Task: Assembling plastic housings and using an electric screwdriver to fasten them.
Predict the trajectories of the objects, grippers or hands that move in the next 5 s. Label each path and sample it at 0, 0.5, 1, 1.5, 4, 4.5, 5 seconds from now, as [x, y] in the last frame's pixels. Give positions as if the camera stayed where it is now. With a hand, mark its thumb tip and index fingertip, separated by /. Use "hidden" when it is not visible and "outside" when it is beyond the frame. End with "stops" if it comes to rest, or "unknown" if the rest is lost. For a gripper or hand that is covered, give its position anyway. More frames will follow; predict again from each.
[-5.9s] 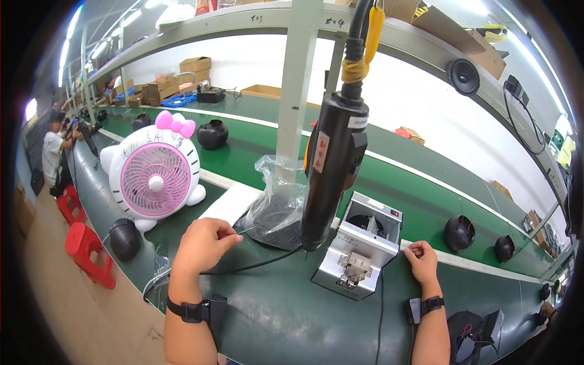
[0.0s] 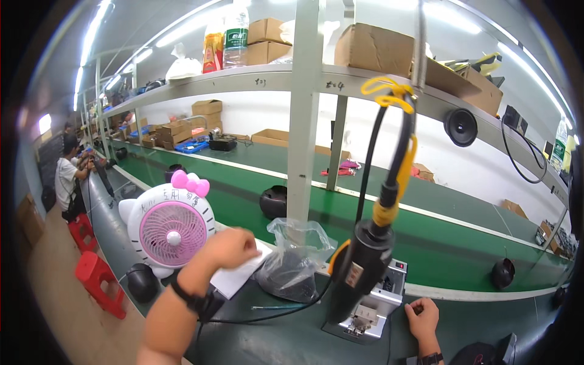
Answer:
round black plastic housing: [276, 202] [274, 202] [245, 172] outside hidden hidden hidden
left hand: [261, 255]/[251, 253] [286, 211]/[274, 204] [261, 194]/[231, 188] outside unknown
right hand: [409, 308]/[413, 309] [406, 309]/[412, 310] [408, 306]/[413, 309] outside/[328, 334] outside/[344, 343] outside/[345, 331] outside/[335, 331]

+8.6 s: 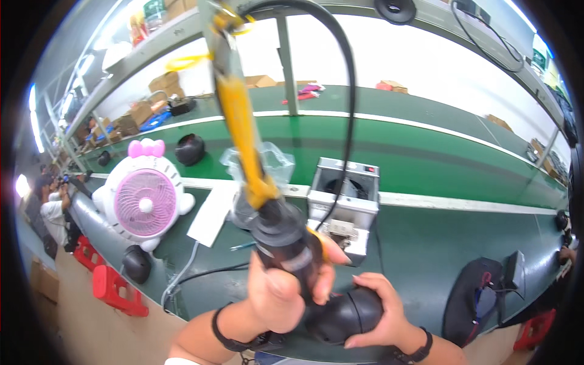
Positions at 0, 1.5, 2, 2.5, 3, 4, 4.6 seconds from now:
black electric screwdriver with yellow trigger: [292, 255] [296, 210] [364, 304] [381, 274] [373, 165] stops
round black plastic housing: [345, 316] [357, 314] [393, 280] [420, 248] [439, 222] [451, 172] [451, 172]
round black plastic housing: [190, 149] [190, 149] [190, 149] [190, 149] [190, 149] [198, 154] [347, 326]
left hand: [262, 290]/[338, 256] [163, 259]/[351, 249] outside/[371, 328] [285, 318]/[364, 328] [238, 175]/[234, 179] [215, 182]/[192, 180] [272, 319]/[265, 286]
right hand: [345, 344]/[360, 282] [351, 339]/[367, 287] [343, 343]/[366, 299] [334, 340]/[352, 293] [429, 243]/[437, 203] [383, 287]/[388, 280] [355, 359]/[352, 284]

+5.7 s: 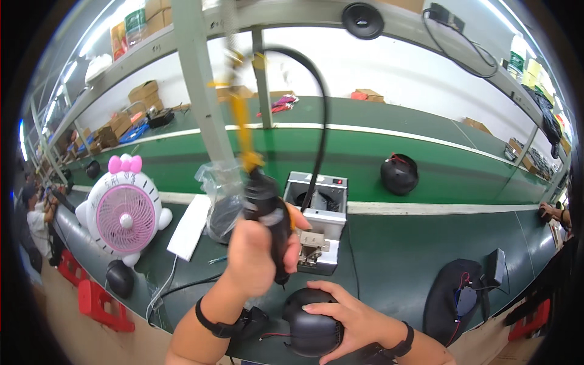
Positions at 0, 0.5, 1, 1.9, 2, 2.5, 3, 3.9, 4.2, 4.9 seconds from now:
black electric screwdriver with yellow trigger: [271, 224] [257, 266] [231, 260] [237, 232] [256, 229] [229, 228] [229, 227] [246, 180] [266, 195] [258, 236]
left hand: [251, 223]/[301, 226] [201, 293]/[294, 253] [204, 271]/[292, 259] [212, 250]/[331, 228] [244, 248]/[338, 233] [207, 233]/[314, 223] [206, 234]/[311, 223] [223, 172]/[296, 170] [265, 185]/[307, 194] [255, 264]/[339, 243]
right hand: [324, 364]/[310, 307] [323, 361]/[314, 297] [316, 355]/[315, 285] [314, 359]/[330, 267] [313, 359]/[327, 268] [315, 363]/[325, 271] [314, 363]/[320, 282] outside/[311, 291] outside/[312, 289] [315, 364]/[325, 270]

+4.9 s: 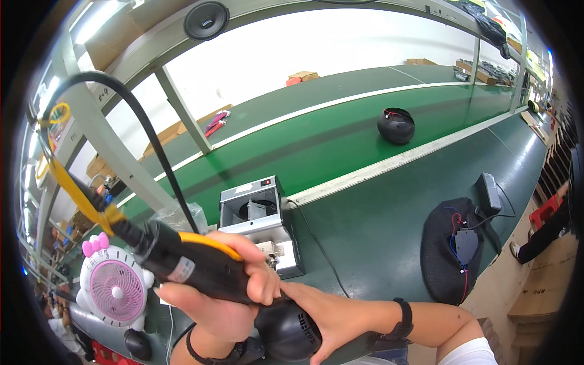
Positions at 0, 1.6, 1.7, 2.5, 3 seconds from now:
black electric screwdriver with yellow trigger: [204, 266] [145, 280] [142, 282] [193, 297] [216, 232]
round black plastic housing: [288, 328] [300, 331] [300, 332] [290, 336] [295, 327]
left hand: [143, 306]/[249, 257] [103, 302]/[207, 261] [103, 309]/[209, 267] [149, 325]/[237, 301] [193, 226]/[252, 217]
right hand: outside/[279, 277] [321, 353]/[297, 314] [323, 354]/[298, 316] [311, 357]/[290, 316] [313, 351]/[299, 310]

